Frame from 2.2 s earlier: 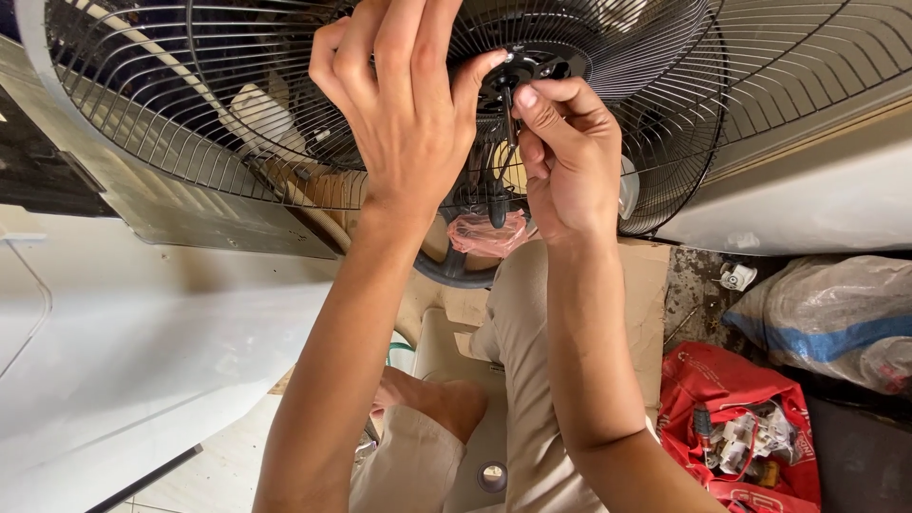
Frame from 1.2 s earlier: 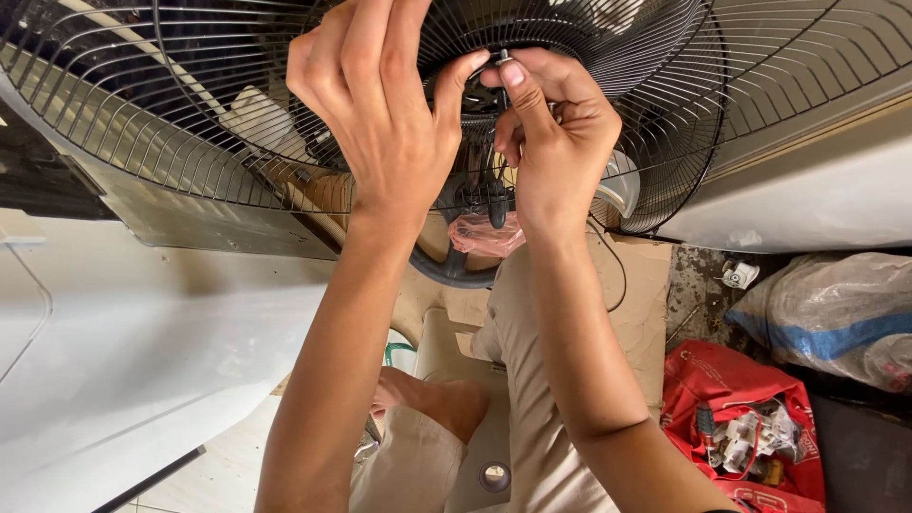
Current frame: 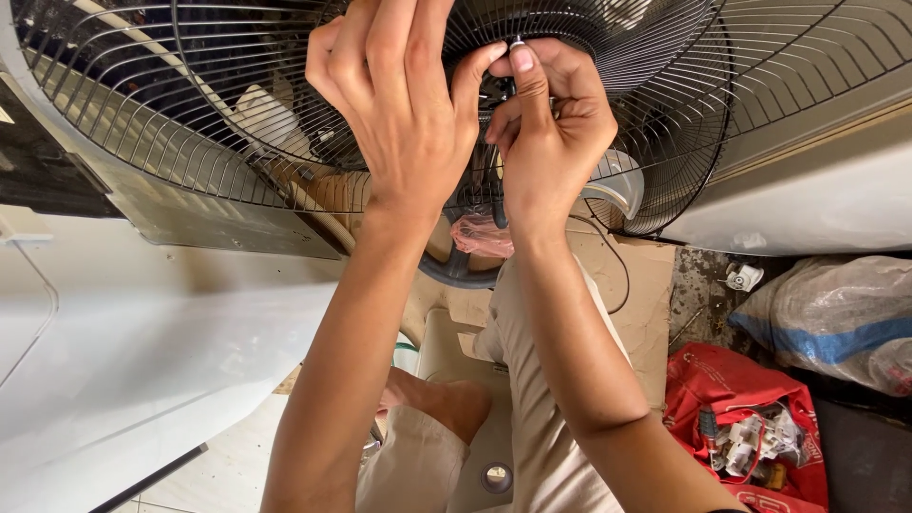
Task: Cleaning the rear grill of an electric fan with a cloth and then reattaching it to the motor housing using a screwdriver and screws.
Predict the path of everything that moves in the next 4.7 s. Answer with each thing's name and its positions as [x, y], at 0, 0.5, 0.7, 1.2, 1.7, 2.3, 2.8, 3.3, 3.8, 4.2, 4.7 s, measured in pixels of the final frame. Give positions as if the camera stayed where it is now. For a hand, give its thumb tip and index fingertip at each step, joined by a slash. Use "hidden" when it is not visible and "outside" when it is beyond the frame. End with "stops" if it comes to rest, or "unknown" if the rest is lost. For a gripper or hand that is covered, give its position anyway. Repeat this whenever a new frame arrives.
small silver screw: [517, 41] [520, 38] [520, 38] hidden hidden [521, 54] [512, 60] [510, 58] stops
right hand: [526, 56]/[521, 50] [522, 54]/[516, 57] [523, 55]/[525, 57] [520, 51]/[517, 72] [524, 56]/[524, 65] [532, 65]/[537, 53] [523, 69]/[527, 59] stops

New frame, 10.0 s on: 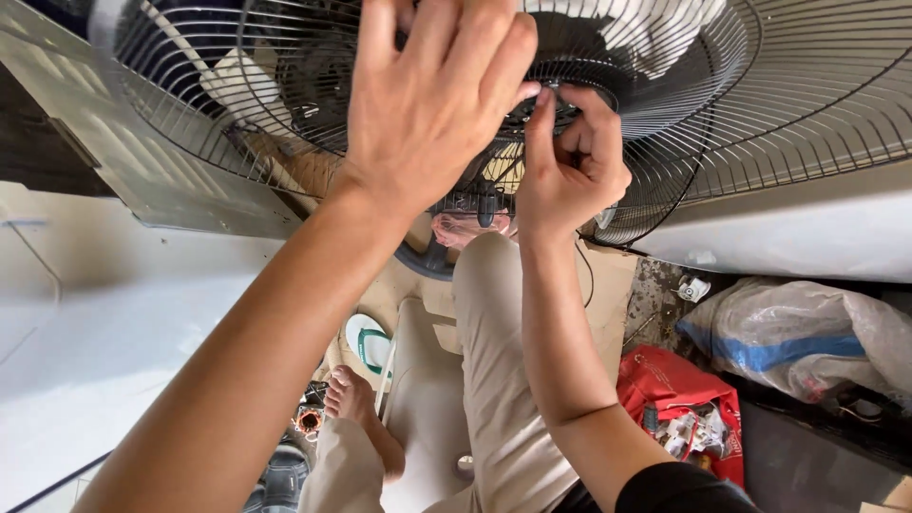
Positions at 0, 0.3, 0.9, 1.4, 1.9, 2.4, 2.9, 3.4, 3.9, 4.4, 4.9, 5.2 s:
black wire fan grill: [536, 103] [539, 97] [538, 113] [553, 131] [547, 135] [533, 124] [547, 128] [539, 118] [533, 114] [537, 112] [530, 112] [528, 112]
small silver screw: [551, 87] [558, 87] hidden hidden hidden hidden [563, 102] [544, 100] [550, 96] [556, 92] [550, 97] [547, 97]
left hand: [522, 58]/[510, 7] [507, 30]/[524, 4] [45, 285]/outside [7, 262]/outside [40, 272]/[31, 283] [256, 386]/[224, 373] [262, 274]/[206, 282] [290, 147]/[283, 145] [226, 132]/[239, 156] [234, 122]/[252, 139] [217, 124]/[240, 147] [215, 123]/[236, 147]
right hand: [548, 90]/[565, 86] [556, 95]/[569, 91] [571, 110]/[579, 110] [595, 127]/[602, 130] [571, 142]/[580, 142] [544, 111]/[555, 110] [559, 109]/[568, 115] [544, 103]/[556, 102] [547, 97]/[556, 97] [551, 98]/[564, 96] [542, 101]/[557, 97] [542, 101]/[558, 96]

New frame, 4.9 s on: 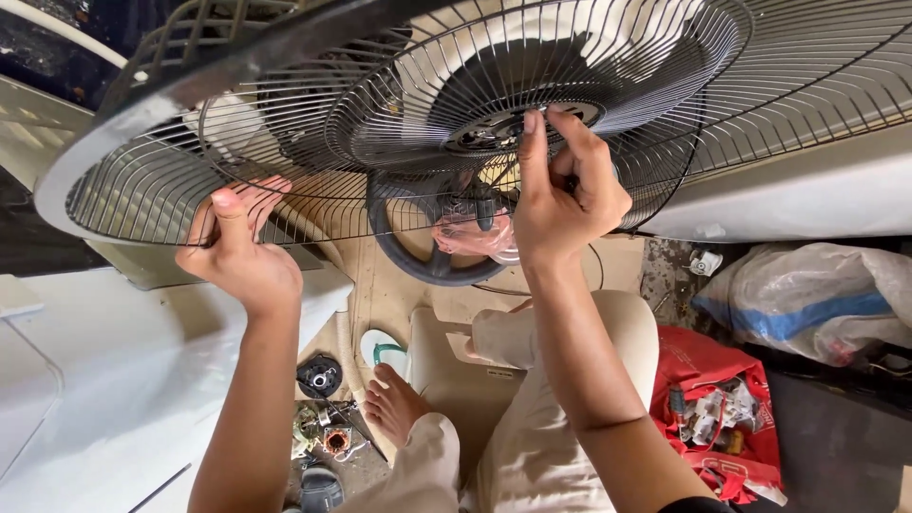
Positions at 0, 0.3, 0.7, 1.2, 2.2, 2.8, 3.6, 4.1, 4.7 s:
left hand: [216, 184]/[242, 203] [215, 184]/[238, 203] [213, 188]/[236, 197] [208, 196]/[231, 212] [194, 197]/[224, 205] [191, 199]/[224, 215] [187, 203]/[218, 222] [182, 204]/[213, 212] [190, 213]/[215, 216]

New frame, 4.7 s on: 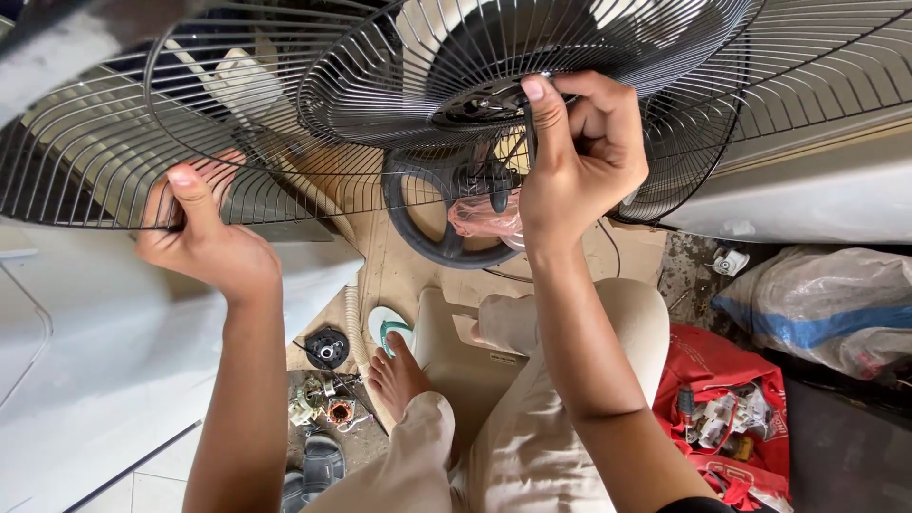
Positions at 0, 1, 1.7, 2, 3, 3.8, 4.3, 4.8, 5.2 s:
black wire fan grill: [519, 100] [507, 96] [501, 92] [512, 100] [534, 107] [528, 109] [532, 107] [534, 88] [530, 85]
screwdriver with red and white striped handle: hidden hidden hidden [369, 511] [497, 188] [489, 176] [502, 164] [499, 165] [534, 192]
left hand: [180, 173]/[207, 178] [144, 351]/[146, 358] unknown
right hand: [539, 77]/[555, 89] [542, 70]/[568, 91] [536, 57]/[559, 78] [535, 76]/[560, 98] [555, 83]/[571, 86] [554, 85]/[564, 89] [564, 95]/[574, 87] [471, 229]/[498, 216] [501, 258]/[508, 254]

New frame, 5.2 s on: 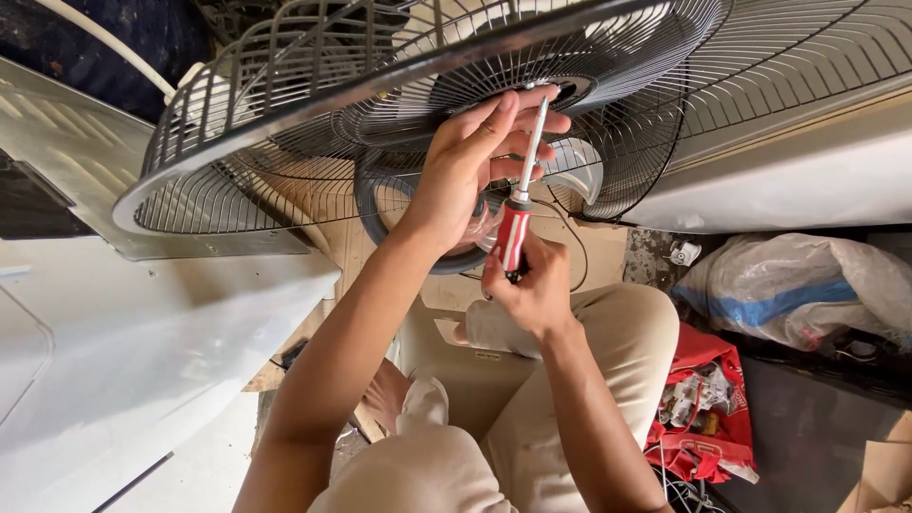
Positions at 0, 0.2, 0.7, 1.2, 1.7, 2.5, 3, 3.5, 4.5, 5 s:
black wire fan grill: [516, 100] [516, 101] [516, 98] [518, 99] [517, 99] [514, 93] [503, 116] [511, 112] [504, 106] [502, 102]
small silver screw: hidden hidden [537, 81] [537, 81] [537, 81] [533, 73] [518, 100] [526, 91] [523, 82] [519, 76]
screwdriver with red and white striped handle: [519, 200] [539, 212] [550, 202] [554, 203] [564, 203] [565, 193] [541, 211] [548, 210] [563, 200] [539, 197]
left hand: [509, 105]/[551, 92] [522, 104]/[550, 95] [529, 99]/[548, 101] [521, 96]/[545, 96] [521, 98]/[545, 101] [521, 93]/[543, 98] [504, 104]/[523, 109] [504, 108]/[537, 93] [507, 100]/[529, 85] [502, 99]/[527, 79]
right hand: [491, 264]/[497, 260] [515, 282]/[521, 279] [549, 282]/[549, 279] [558, 288]/[568, 286] [572, 287]/[569, 288] [602, 262]/[573, 256] [574, 266]/[545, 285] [579, 272]/[547, 276] [615, 264]/[558, 255] [566, 278]/[536, 269]

